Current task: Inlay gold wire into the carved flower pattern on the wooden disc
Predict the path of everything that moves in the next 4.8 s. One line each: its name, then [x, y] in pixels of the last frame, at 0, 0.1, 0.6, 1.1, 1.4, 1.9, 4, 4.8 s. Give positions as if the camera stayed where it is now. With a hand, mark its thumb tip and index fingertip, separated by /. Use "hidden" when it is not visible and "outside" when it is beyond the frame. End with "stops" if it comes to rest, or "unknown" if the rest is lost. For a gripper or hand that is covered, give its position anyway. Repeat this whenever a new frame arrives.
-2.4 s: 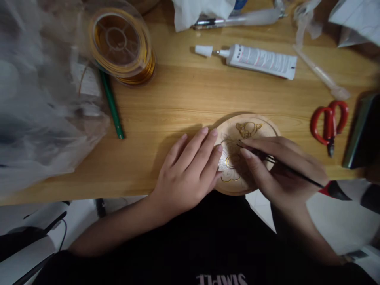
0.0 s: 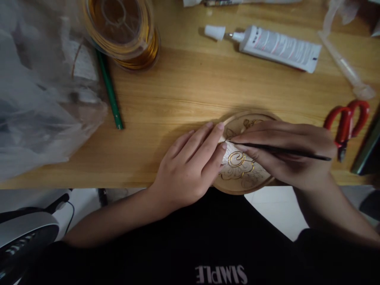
black tweezers: [278, 150] [276, 150] [282, 155] [282, 153] [300, 163] [325, 211] [342, 216] [274, 171]
round wooden disc with flower pattern: [248, 151] [248, 151] [251, 155] [250, 155] [251, 156] [256, 161] [258, 177] [257, 157]
left hand: [222, 165]/[225, 147] [222, 165]/[227, 148] [220, 164]/[227, 147] [222, 164]/[227, 143] [221, 167]/[227, 142] [250, 191]/[246, 175] unknown
right hand: [239, 150]/[235, 144] [240, 152]/[236, 145] [246, 153]/[239, 145] [247, 151]/[239, 146] [253, 160]/[247, 154] [263, 196]/[262, 195] [292, 196]/[302, 195] [242, 155]/[242, 148]

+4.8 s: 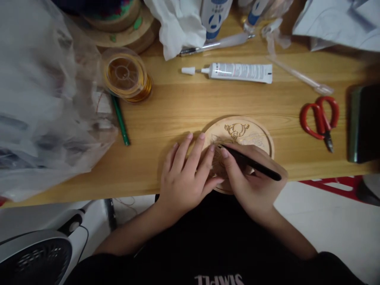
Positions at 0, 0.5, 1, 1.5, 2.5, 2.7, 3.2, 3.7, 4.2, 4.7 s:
black tweezers: [251, 162] [244, 163] [240, 164] [247, 155] [246, 159] [242, 162] [240, 162] [248, 155] [246, 140] [248, 141]
round wooden disc with flower pattern: [237, 154] [235, 152] [232, 151] [232, 152] [232, 150] stops
left hand: [225, 179]/[213, 147] [217, 171]/[212, 147] [215, 170]/[212, 147] stops
right hand: [225, 153]/[222, 147] [220, 151]/[220, 144] [220, 155]/[215, 146] [226, 153]/[216, 144] [219, 153]/[217, 146] [217, 155]/[215, 146] [218, 151]/[211, 147] [222, 153]/[217, 143] [224, 147]/[212, 139] [226, 147]/[213, 137]

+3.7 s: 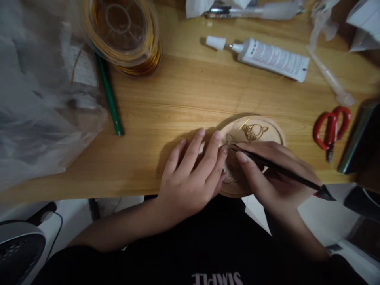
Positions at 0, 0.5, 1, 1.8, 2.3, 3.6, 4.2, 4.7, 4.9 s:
black tweezers: [277, 167] [280, 151] [281, 151] [276, 161] [294, 178] [283, 152] [290, 166] [272, 170] [269, 170]
left hand: [226, 172]/[226, 148] [226, 172]/[226, 148] [225, 172]/[226, 148] [224, 173]/[228, 150] [220, 182]/[227, 154] [210, 179]/[226, 150] [210, 176]/[224, 150] stops
right hand: [238, 157]/[239, 148] [244, 151]/[236, 142] [244, 151]/[237, 140] [242, 154]/[240, 144] [256, 164]/[256, 157] [242, 148]/[241, 143] [243, 152]/[243, 146] [235, 155]/[238, 148] [233, 153]/[237, 145]

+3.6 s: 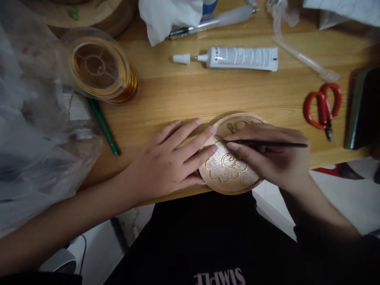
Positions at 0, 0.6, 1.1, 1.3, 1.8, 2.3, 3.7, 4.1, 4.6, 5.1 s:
black tweezers: [264, 143] [271, 156] [258, 162] [255, 162] [255, 162] [257, 154] [267, 153] [264, 152] [260, 156] [255, 162]
right hand: [228, 146]/[225, 142] [229, 149]/[226, 145] [223, 154]/[224, 147] [222, 152]/[222, 144] [224, 153]/[222, 147] [227, 151]/[221, 146] [234, 151]/[230, 145] [232, 149]/[227, 144] [230, 149]/[225, 144] [228, 154]/[223, 145]

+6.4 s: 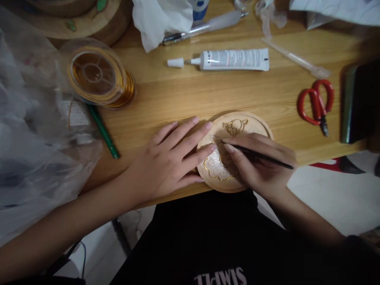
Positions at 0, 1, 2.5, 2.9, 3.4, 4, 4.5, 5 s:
black tweezers: [256, 154] [276, 159] [254, 162] [254, 161] [297, 152] [299, 136] [246, 152] [250, 137]
round wooden disc with flower pattern: [235, 151] [238, 154] [239, 148] [239, 147] [240, 150] [232, 139] [230, 137] [229, 137]
left hand: [205, 177]/[213, 147] [208, 175]/[213, 140] [222, 187]/[214, 144] [221, 181]/[214, 145] [222, 182]/[216, 145] [219, 179]/[206, 141] [217, 175]/[205, 138] [214, 171]/[205, 139]
right hand: [227, 149]/[223, 143] [244, 152]/[242, 146] [226, 153]/[222, 147] [224, 152]/[222, 146] [258, 142]/[261, 133] [248, 132]/[253, 122] [220, 148]/[214, 137] [220, 141]/[211, 140]

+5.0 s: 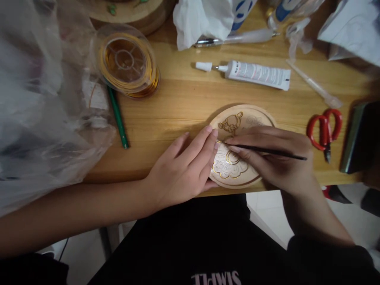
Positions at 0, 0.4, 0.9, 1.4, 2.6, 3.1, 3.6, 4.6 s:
black tweezers: [265, 150] [266, 147] [274, 142] [282, 160] [308, 126] [308, 126] hidden hidden
round wooden disc with flower pattern: [241, 146] [241, 145] [241, 145] [243, 147] [237, 133] [239, 133] [232, 124] [230, 123]
red-handled scissors: [325, 133] [325, 133] [325, 133] hidden [328, 130] outside hidden [295, 112]
left hand: [220, 177]/[216, 145] [220, 178]/[216, 145] [220, 180]/[217, 146] [220, 181]/[218, 144] [213, 163]/[213, 130] [217, 165]/[212, 127] [215, 158]/[207, 123] [211, 155]/[208, 122]
right hand: [233, 149]/[226, 147] [235, 152]/[224, 144] [241, 149]/[231, 140] [243, 155]/[240, 146] [335, 131]/[333, 134] outside unknown

